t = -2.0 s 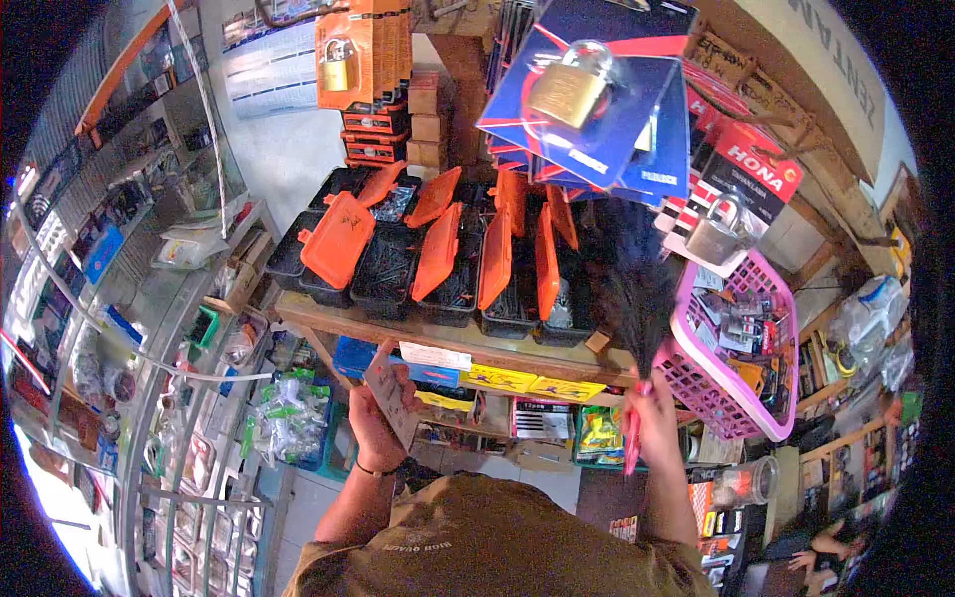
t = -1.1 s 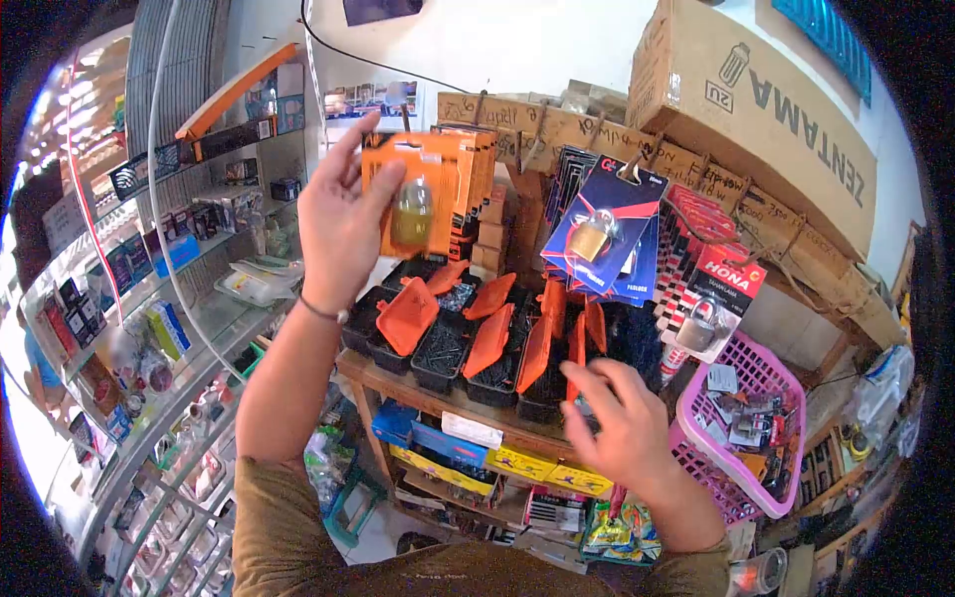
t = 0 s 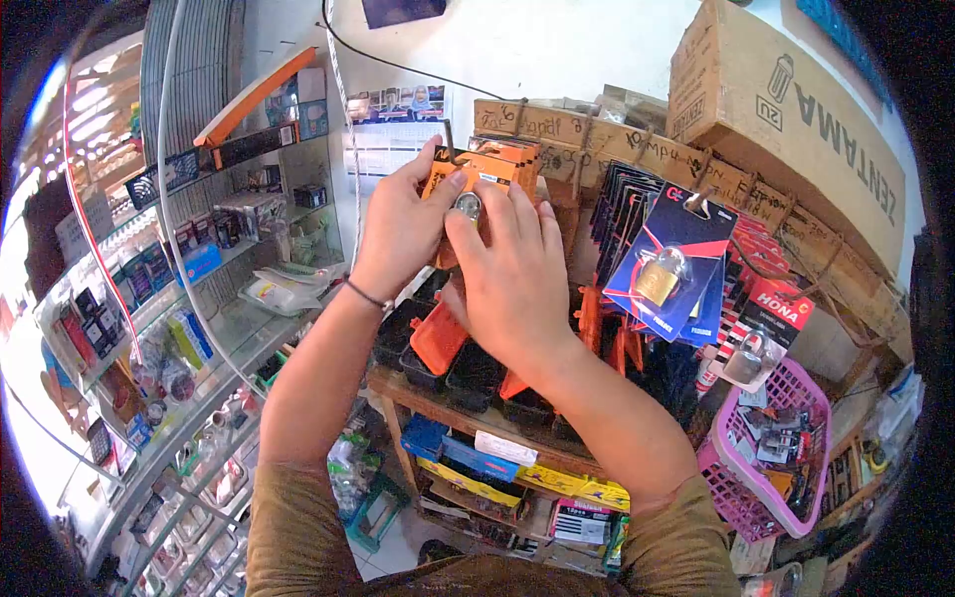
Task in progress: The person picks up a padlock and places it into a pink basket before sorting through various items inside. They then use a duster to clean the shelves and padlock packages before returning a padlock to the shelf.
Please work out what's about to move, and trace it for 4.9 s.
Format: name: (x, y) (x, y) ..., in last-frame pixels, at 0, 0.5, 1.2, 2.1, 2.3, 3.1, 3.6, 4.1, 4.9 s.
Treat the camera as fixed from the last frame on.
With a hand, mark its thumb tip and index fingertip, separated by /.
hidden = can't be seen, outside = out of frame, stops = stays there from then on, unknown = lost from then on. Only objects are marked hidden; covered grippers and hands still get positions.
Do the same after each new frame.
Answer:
orange carded brass padlock: hidden hidden (767, 409) (767, 409) (767, 409) (765, 406) (736, 422) (741, 426) (795, 391)
small orange padlock pack: hidden hidden (800, 406) (763, 391) (762, 387) (744, 405) stops
left hand: (462, 177)/(442, 148) (459, 259)/(433, 229) (762, 422)/(770, 413) (761, 380)/(759, 375) (761, 377)/(760, 371) (781, 397)/(775, 388) (762, 421)/(755, 409) (753, 419)/(744, 422) (789, 400)/(789, 391)
right hand: (462, 260)/(459, 216) (541, 420)/(541, 380) (799, 464)/(800, 454) (780, 477)/(778, 469) (779, 479)/(777, 471) (779, 473)/(779, 474) (778, 474)/(775, 474) (776, 477)/(774, 474) (785, 456)/(784, 453)

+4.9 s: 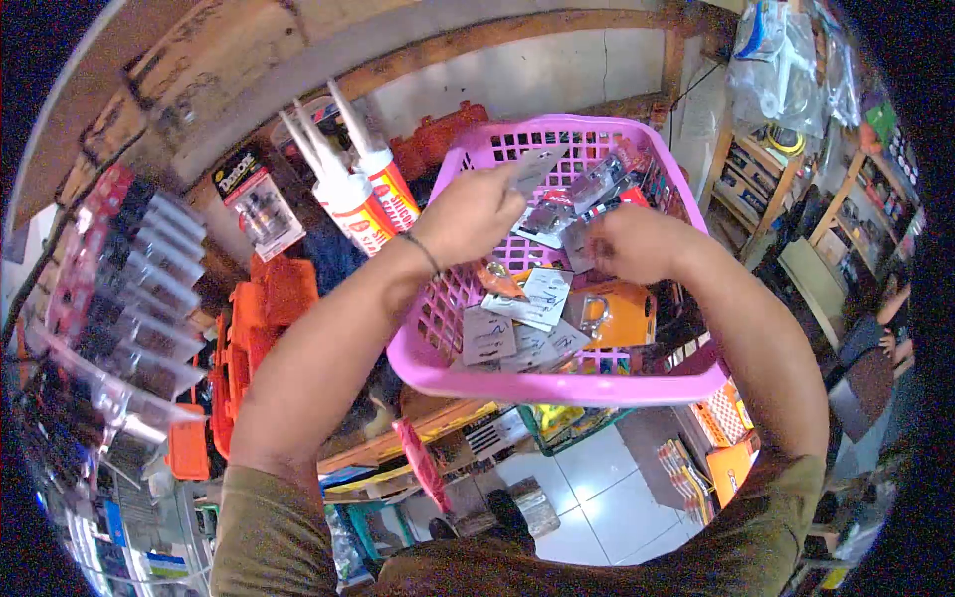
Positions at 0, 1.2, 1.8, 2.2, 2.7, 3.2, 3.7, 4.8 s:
black feather duster with pink handle: (380, 385) (335, 371) (309, 546) (308, 564) (303, 570) (298, 552) (296, 531) (302, 519)
orange carded brass padlock: (533, 170) (274, 553) (244, 567) (233, 571) (219, 576) (205, 580) (215, 573) (190, 547)
left hand: (517, 199)/(517, 181) (228, 542)/(252, 530) (211, 573)/(209, 529) outside/(190, 550) outside/(185, 561) outside/(178, 545) (191, 596)/(178, 537) (177, 567)/(167, 511)
right hand: (601, 265)/(599, 256) (396, 435)/(398, 432) (431, 559)/(429, 552) (426, 556)/(415, 546) (408, 556)/(404, 539) (411, 543)/(416, 528) (418, 535)/(419, 518) (416, 527)/(412, 520)

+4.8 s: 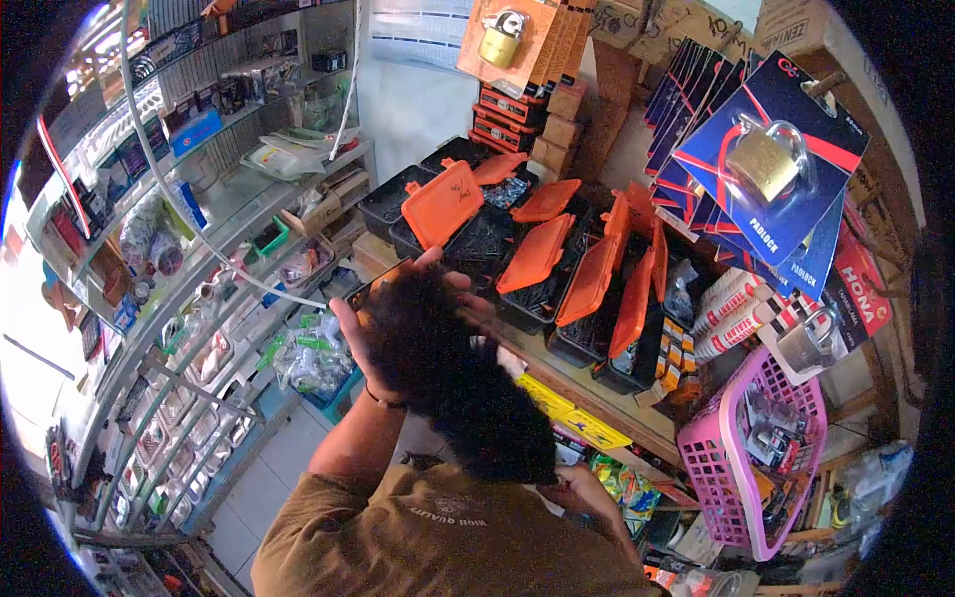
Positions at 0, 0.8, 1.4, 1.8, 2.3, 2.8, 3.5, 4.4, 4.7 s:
black feather duster with pink handle: (460, 381) (496, 366) (501, 378) (477, 404) (488, 374) (451, 417) (505, 385) (471, 377) (468, 334)
orange carded brass padlock: (376, 298) (402, 340) (415, 330) (402, 300) (393, 344) (411, 320) (436, 353) (371, 300) (353, 285)
left hand: (325, 298)/(444, 255) (322, 307)/(422, 259) (348, 299)/(444, 256) (337, 301)/(471, 263) (327, 309)/(436, 257) (327, 309)/(451, 261) (376, 303)/(482, 261) (359, 279)/(438, 251) (298, 260)/(381, 229)
right hand: (541, 482)/(540, 473) (551, 483)/(565, 479) (564, 497)/(569, 491) (561, 503)/(559, 493) (543, 492)/(546, 485) (541, 507)/(558, 503) (549, 512)/(568, 510) (541, 499)/(543, 494) (518, 468)/(519, 457)

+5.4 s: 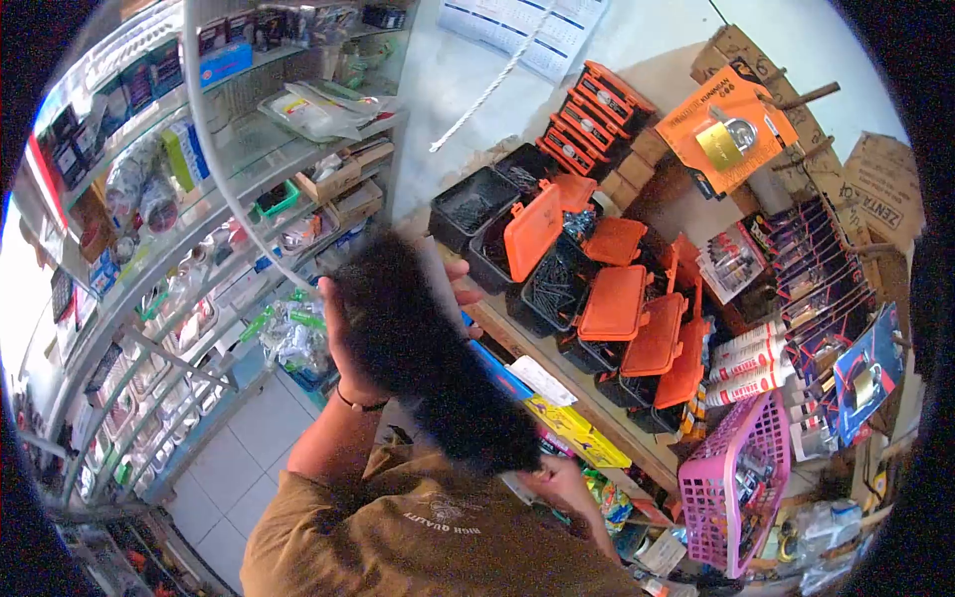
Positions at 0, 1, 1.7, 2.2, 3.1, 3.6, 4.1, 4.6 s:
black feather duster with pink handle: (430, 366) (404, 393) (472, 360) (470, 366) (481, 382) (488, 385) (486, 392) (496, 396)
orange carded brass padlock: (433, 291) (385, 312) (412, 316) (443, 316) (502, 315) (533, 315) (555, 316) (583, 323)
left hand: (333, 274)/(436, 249) (279, 304)/(384, 260) (356, 271)/(445, 248) (392, 276)/(474, 255) (410, 270)/(498, 262) (447, 264)/(539, 271) (498, 257)/(577, 267) (535, 257)/(605, 279)
right hand: (520, 480)/(526, 468) (496, 495)/(503, 485) (520, 488)/(529, 483) (511, 497)/(516, 490) (517, 511)/(522, 509) (521, 522)/(524, 517) (525, 512)/(531, 514) (522, 520)/(524, 524)

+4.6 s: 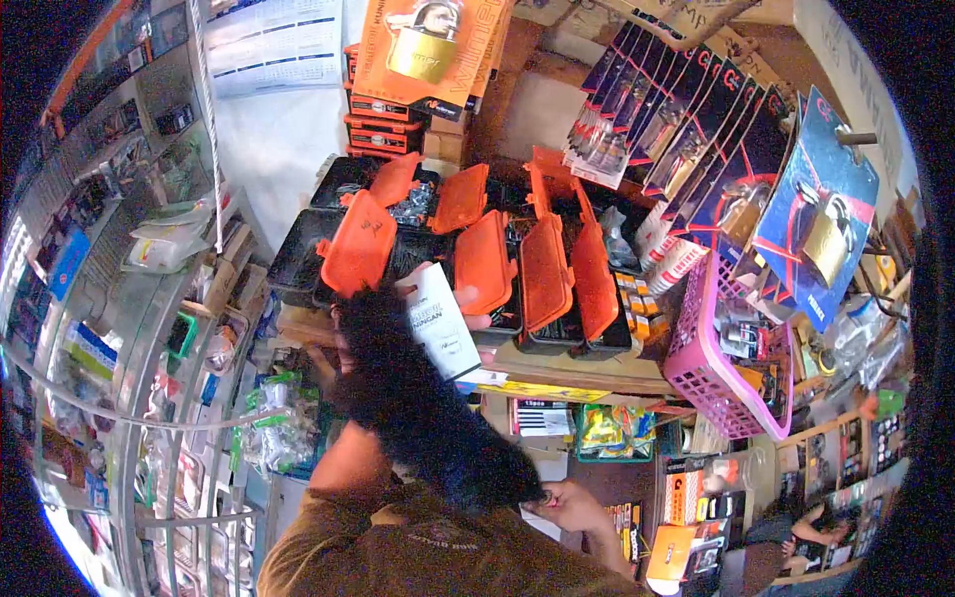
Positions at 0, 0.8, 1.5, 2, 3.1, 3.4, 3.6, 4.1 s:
black feather duster with pink handle: (433, 410) (651, 341) (638, 292) (640, 271) stops
orange carded brass padlock: (436, 321) (392, 337) (341, 166) outside (430, 29) stops
orange padlock pack with white back: hidden hidden hidden hidden hidden hidden (783, 359) (726, 349)
left hand: (339, 296)/(430, 266) (365, 332)/(385, 279) (457, 161)/(264, 31) unknown
right hand: (526, 507)/(532, 508) (650, 434)/(643, 429) (639, 348)/(657, 345) (604, 473)/(692, 369) (544, 340)/(558, 202) (710, 462)/(720, 444) (770, 395)/(774, 383) (762, 374)/(760, 369)

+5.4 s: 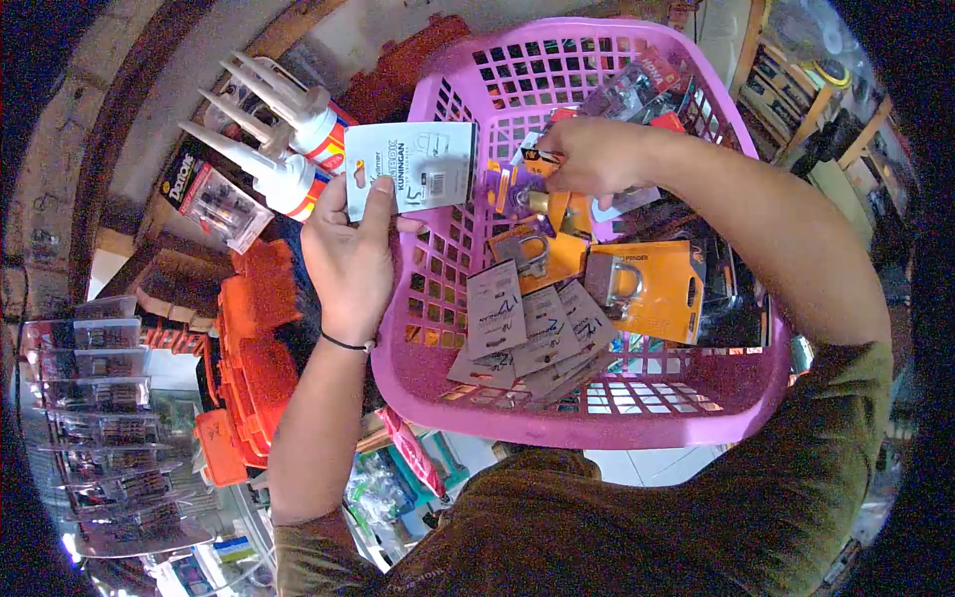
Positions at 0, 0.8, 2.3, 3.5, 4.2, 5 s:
black feather duster with pink handle: (306, 291) (306, 291) (356, 337) (365, 498) (359, 465) (376, 488)
orange padlock pack with white back: (410, 167) (417, 173) (375, 578) (263, 524) (258, 563) (239, 543)
small orange padlock pack: (555, 187) (586, 182) (527, 265) stops
left hand: (382, 176)/(389, 168) (392, 179)/(397, 174) (359, 572)/(393, 531) (242, 518)/(251, 488) (233, 547)/(228, 514) (237, 542)/(233, 520)
right hand: (556, 196)/(562, 189) (582, 133)/(556, 122) (384, 468)/(402, 442) (447, 541)/(449, 531) (448, 526)/(444, 519) (462, 531)/(463, 524)

